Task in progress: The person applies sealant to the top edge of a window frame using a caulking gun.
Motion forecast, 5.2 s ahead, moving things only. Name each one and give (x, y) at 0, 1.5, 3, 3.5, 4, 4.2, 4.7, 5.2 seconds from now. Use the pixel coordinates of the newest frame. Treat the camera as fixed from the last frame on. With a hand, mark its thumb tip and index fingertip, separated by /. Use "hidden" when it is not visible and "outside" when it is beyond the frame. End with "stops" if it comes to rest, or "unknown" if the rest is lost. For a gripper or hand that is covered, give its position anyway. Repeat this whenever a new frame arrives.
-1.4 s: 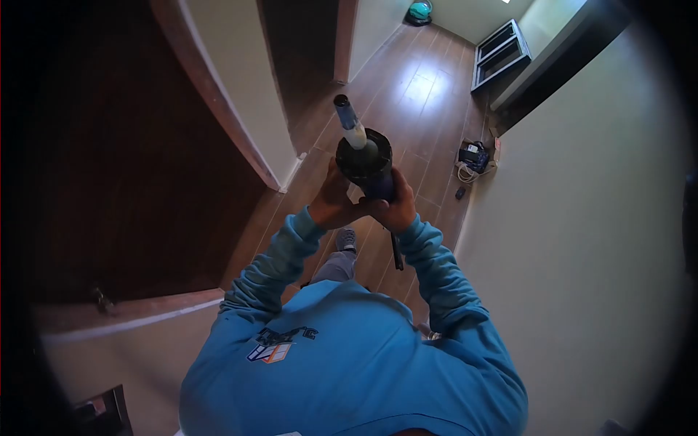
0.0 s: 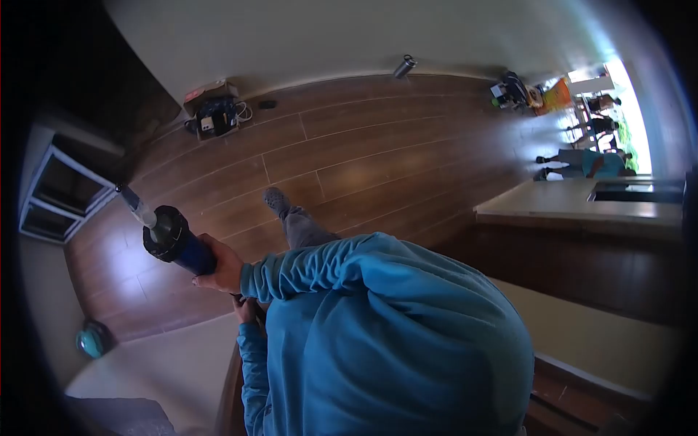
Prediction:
blue caulking gun: (191, 253) (298, 46) (538, 97) (517, 142) (483, 131) (473, 119) (486, 112) (517, 86)
left hand: (254, 295)/(246, 288) (198, 117)/(196, 117) (402, 36)/(394, 38) (445, 71)/(441, 70) (505, 61)/(501, 59) (510, 73)/(509, 72) (522, 78)/(520, 80) (510, 68)/(511, 74)
right hand: (200, 279)/(195, 245) (301, 37)/(311, 37) (530, 92)/(544, 99) (513, 137)/(524, 147) (484, 126)/(489, 141) (474, 112)/(479, 130) (482, 103)/(490, 117) (508, 79)/(518, 89)

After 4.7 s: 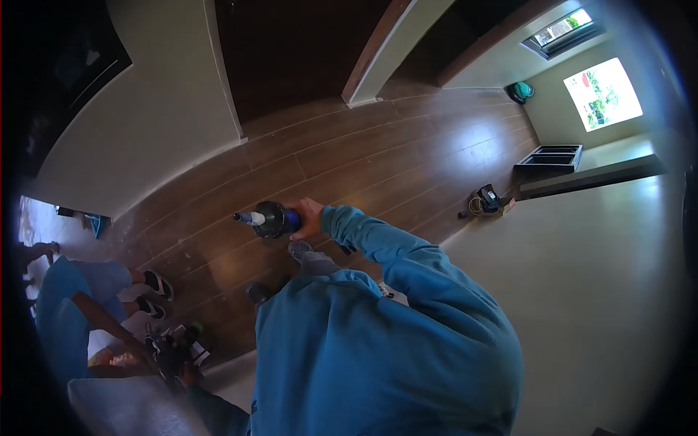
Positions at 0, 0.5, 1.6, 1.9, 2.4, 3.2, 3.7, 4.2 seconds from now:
blue caulking gun: (286, 221) (209, 311) (191, 329) (190, 338) (191, 356) (229, 320) (201, 343) outside
dark cloth with white stripes: (165, 399) (165, 399) (165, 399) (165, 399) (165, 399) (156, 383) (144, 421) outside
left hand: (188, 347)/(188, 345) (210, 360)/(205, 351) (174, 403)/(176, 402) (184, 434)/(189, 435) outside/(181, 431) (216, 423)/(201, 420) (192, 435)/(185, 431) outside
right hand: (294, 238)/(277, 214) (227, 321)/(206, 306) (206, 335)/(189, 330) (206, 341)/(188, 340) (209, 356)/(188, 361) (250, 327)/(221, 325) (222, 352)/(195, 345) outside/(143, 429)

